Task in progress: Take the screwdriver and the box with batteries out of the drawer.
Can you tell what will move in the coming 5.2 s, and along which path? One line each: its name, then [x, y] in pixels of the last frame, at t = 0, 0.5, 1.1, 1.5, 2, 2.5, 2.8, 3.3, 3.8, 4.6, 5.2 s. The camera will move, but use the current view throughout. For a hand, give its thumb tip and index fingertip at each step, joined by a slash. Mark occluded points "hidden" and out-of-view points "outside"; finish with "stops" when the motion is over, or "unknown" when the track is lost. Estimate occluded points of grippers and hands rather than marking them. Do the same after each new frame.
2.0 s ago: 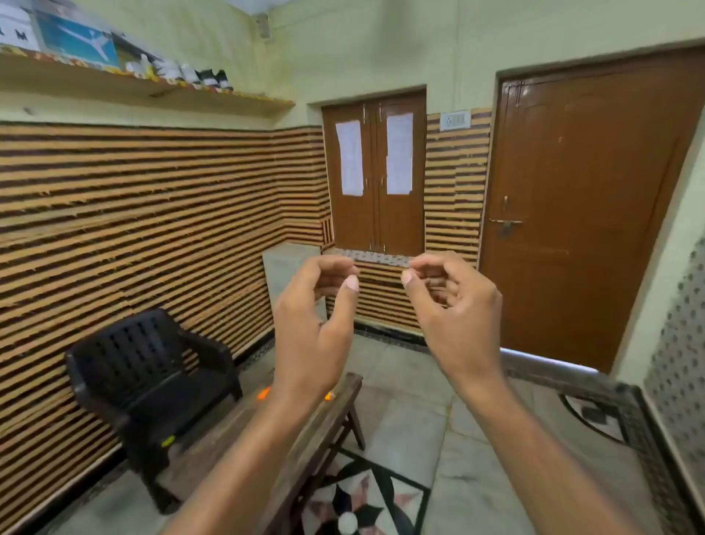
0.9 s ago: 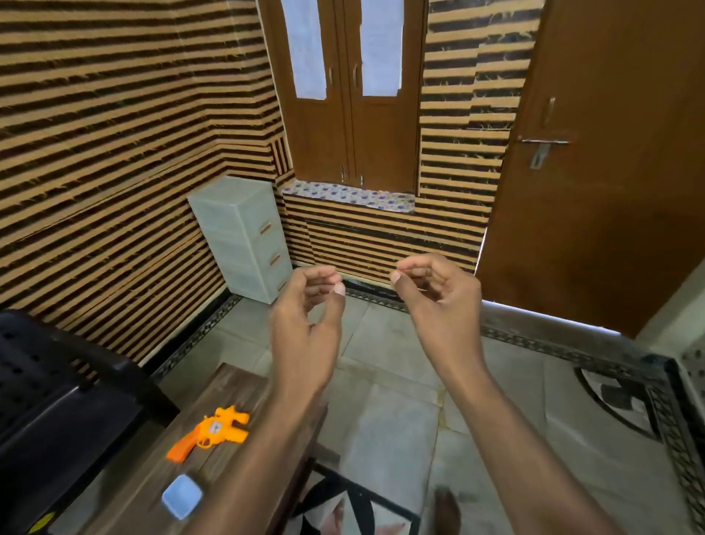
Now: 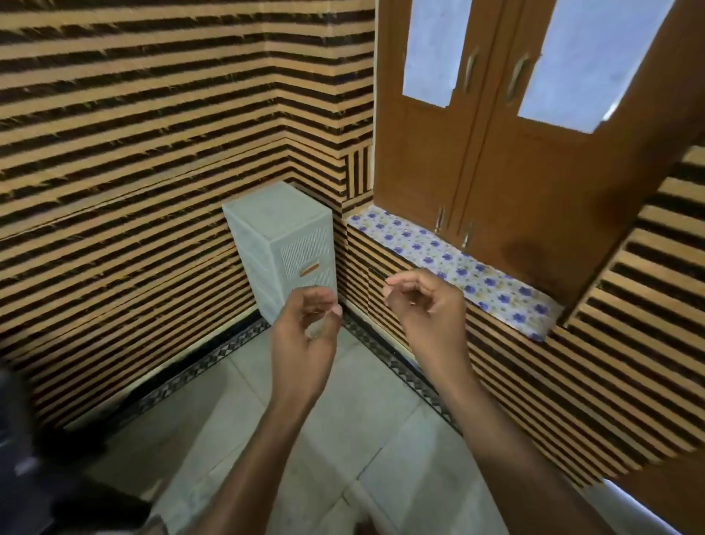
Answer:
yellow screwdriver: hidden hidden hidden hidden hidden hidden hidden hidden hidden [321, 246] [281, 219]
cream battery box: hidden hidden hidden hidden hidden hidden hidden hidden hidden [337, 231] [302, 207]
ribbed drawer flap with orange handle: [305, 254] [305, 254] [305, 254] [306, 262] [315, 244] [306, 233] stops
left hand: [334, 308]/[333, 295] [325, 228]/[324, 223] [316, 269]/[308, 262] [317, 283]/[314, 274] [323, 259]/[322, 255] [299, 236]/[298, 236] [304, 242]/[304, 240] [302, 269]/[294, 267] unknown
right hand: [388, 292]/[386, 285] [346, 195]/[343, 192] [316, 219]/[315, 215] [321, 221]/[317, 216] [319, 221]/[316, 217] [318, 218]/[315, 217] [329, 217]/[328, 215] [323, 255]/[326, 257] [322, 258]/[322, 262] [344, 235]/[345, 235] [305, 210]/[305, 215]

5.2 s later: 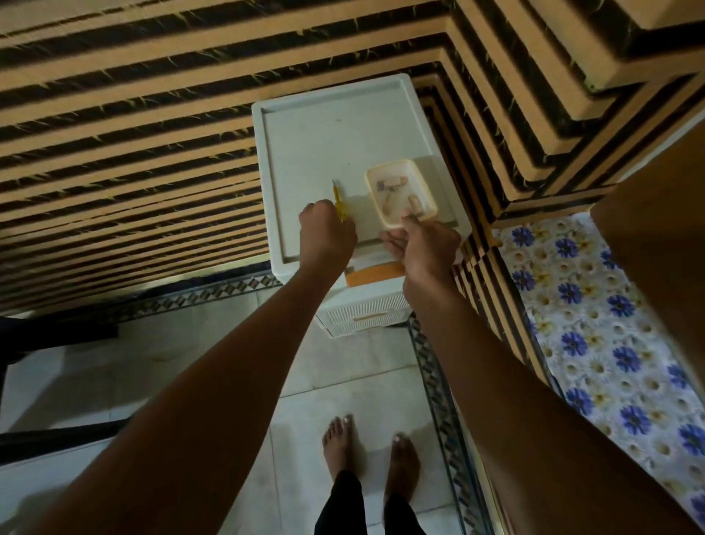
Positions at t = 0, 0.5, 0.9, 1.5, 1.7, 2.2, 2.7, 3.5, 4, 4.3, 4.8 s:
yellow screwdriver: [340, 206] [341, 204] [341, 204] [341, 204] [341, 204] [341, 204] [341, 204] [341, 204] [338, 196] [305, 211] [100, 374]
cream battery box: [401, 194] [395, 185] [395, 185] [395, 185] [395, 185] [395, 185] [395, 185] [395, 185] [391, 185] [365, 192] [157, 309]
ribbed drawer flap with orange handle: [372, 271] [372, 271] [368, 269] [390, 319] [386, 316] [377, 283] stops
left hand: [342, 218]/[337, 228] [334, 218]/[324, 213] [314, 270]/[308, 236] [316, 269]/[313, 240] [317, 269]/[310, 240] [311, 273]/[306, 237] [303, 280]/[303, 235] [320, 239]/[312, 224] [333, 211]/[327, 207] [308, 222]/[305, 220] [101, 389]/[98, 390]
right hand: [403, 215]/[396, 226] [396, 247]/[398, 249] [377, 290]/[379, 271] [397, 378]/[411, 388] [388, 381]/[400, 377] [346, 327]/[369, 312] [320, 296]/[393, 288] [414, 245]/[425, 241] [416, 189]/[431, 199] [392, 202]/[401, 211] [208, 315]/[224, 323]

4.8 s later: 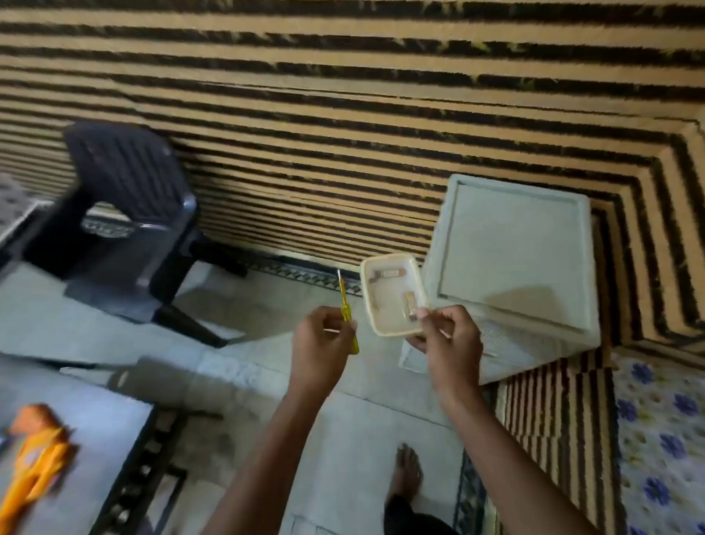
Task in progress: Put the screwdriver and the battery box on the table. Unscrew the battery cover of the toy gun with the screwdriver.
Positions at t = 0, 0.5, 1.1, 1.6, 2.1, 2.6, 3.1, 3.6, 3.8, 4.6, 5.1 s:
yellow screwdriver: [347, 312] outside outside outside outside outside outside outside stops
cream battery box: [394, 293] [94, 500] outside outside outside outside outside stops
left hand: [352, 321]/[349, 320] outside outside outside outside outside outside outside outside outside outside
right hand: [422, 312]/[428, 320] [125, 524]/[132, 532] outside outside outside outside outside outside outside outside outside

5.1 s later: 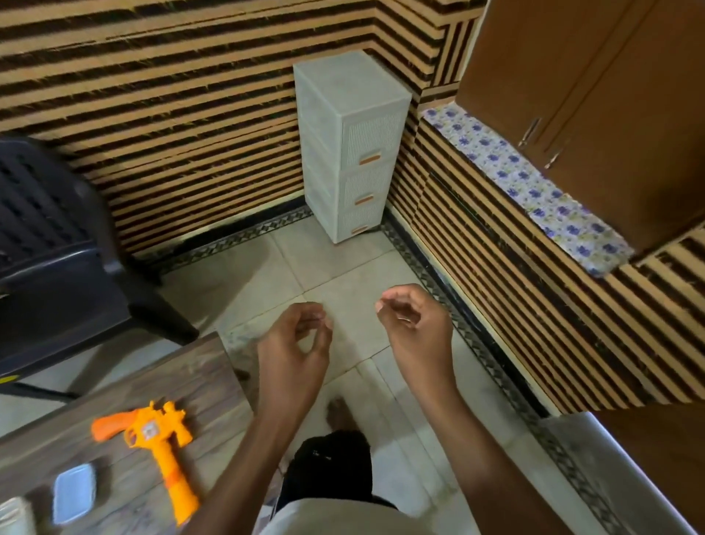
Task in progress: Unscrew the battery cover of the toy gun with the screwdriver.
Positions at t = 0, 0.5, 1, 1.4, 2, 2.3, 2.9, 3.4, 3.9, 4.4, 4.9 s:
left hand: [322, 321]/[321, 309] [247, 182]/[243, 177] [130, 143]/[126, 145] [16, 185]/[7, 188] outside outside outside [74, 522]/[73, 525] [63, 501]/[65, 504] [94, 421]/[103, 424] [120, 435]/[161, 406]
right hand: [379, 306]/[380, 300] [286, 170]/[284, 166] [144, 109]/[141, 105] [16, 155]/[12, 150] outside outside outside outside outside outside outside

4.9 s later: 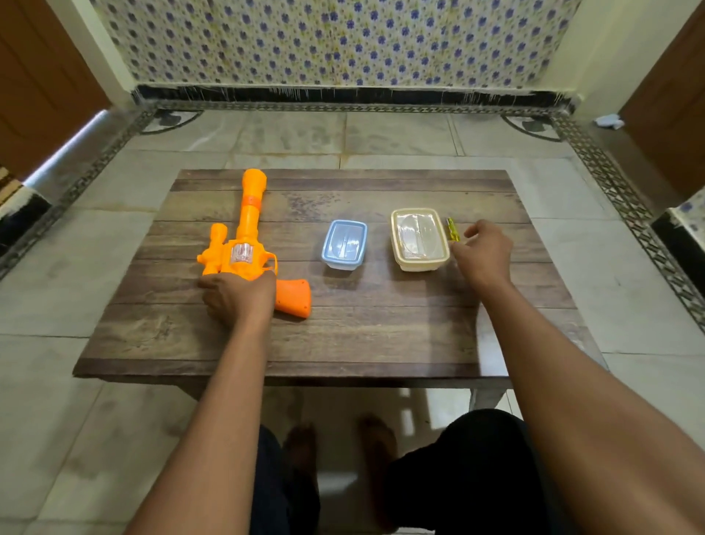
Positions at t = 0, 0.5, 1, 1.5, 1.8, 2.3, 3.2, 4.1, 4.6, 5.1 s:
yellow screwdriver: [454, 235] [467, 216] [343, 209] [336, 235] [333, 235] [304, 241] [293, 247] [283, 251] [293, 248] [287, 247]
orange toy gun: [243, 250] [246, 247] [258, 231] [265, 230] [253, 234] [244, 239] stops
left hand: [271, 266]/[214, 280] [275, 264]/[243, 262] [281, 248]/[259, 250] [290, 254]/[279, 245] [279, 259]/[269, 245] [273, 260]/[261, 247] [274, 250]/[259, 249] stops
right hand: [455, 244]/[465, 239] [473, 231]/[469, 233] [347, 222]/[344, 211] [331, 248]/[360, 186] [325, 248]/[346, 191] [300, 254]/[305, 194] [300, 263]/[287, 210] [287, 255]/[267, 228] [304, 246]/[283, 211] [291, 244]/[274, 213]

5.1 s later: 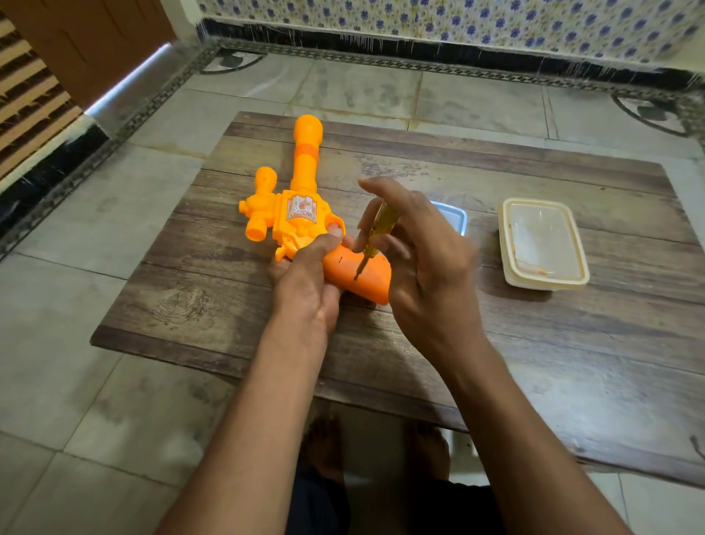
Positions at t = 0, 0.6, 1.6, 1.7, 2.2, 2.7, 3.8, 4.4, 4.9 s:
right hand: [388, 233]/[371, 183] [377, 228]/[373, 185] [378, 223]/[379, 181] [379, 233]/[376, 175] [365, 223]/[369, 172] [375, 227]/[374, 182] [363, 226]/[374, 183] [383, 223]/[383, 173] [381, 230]/[378, 176]

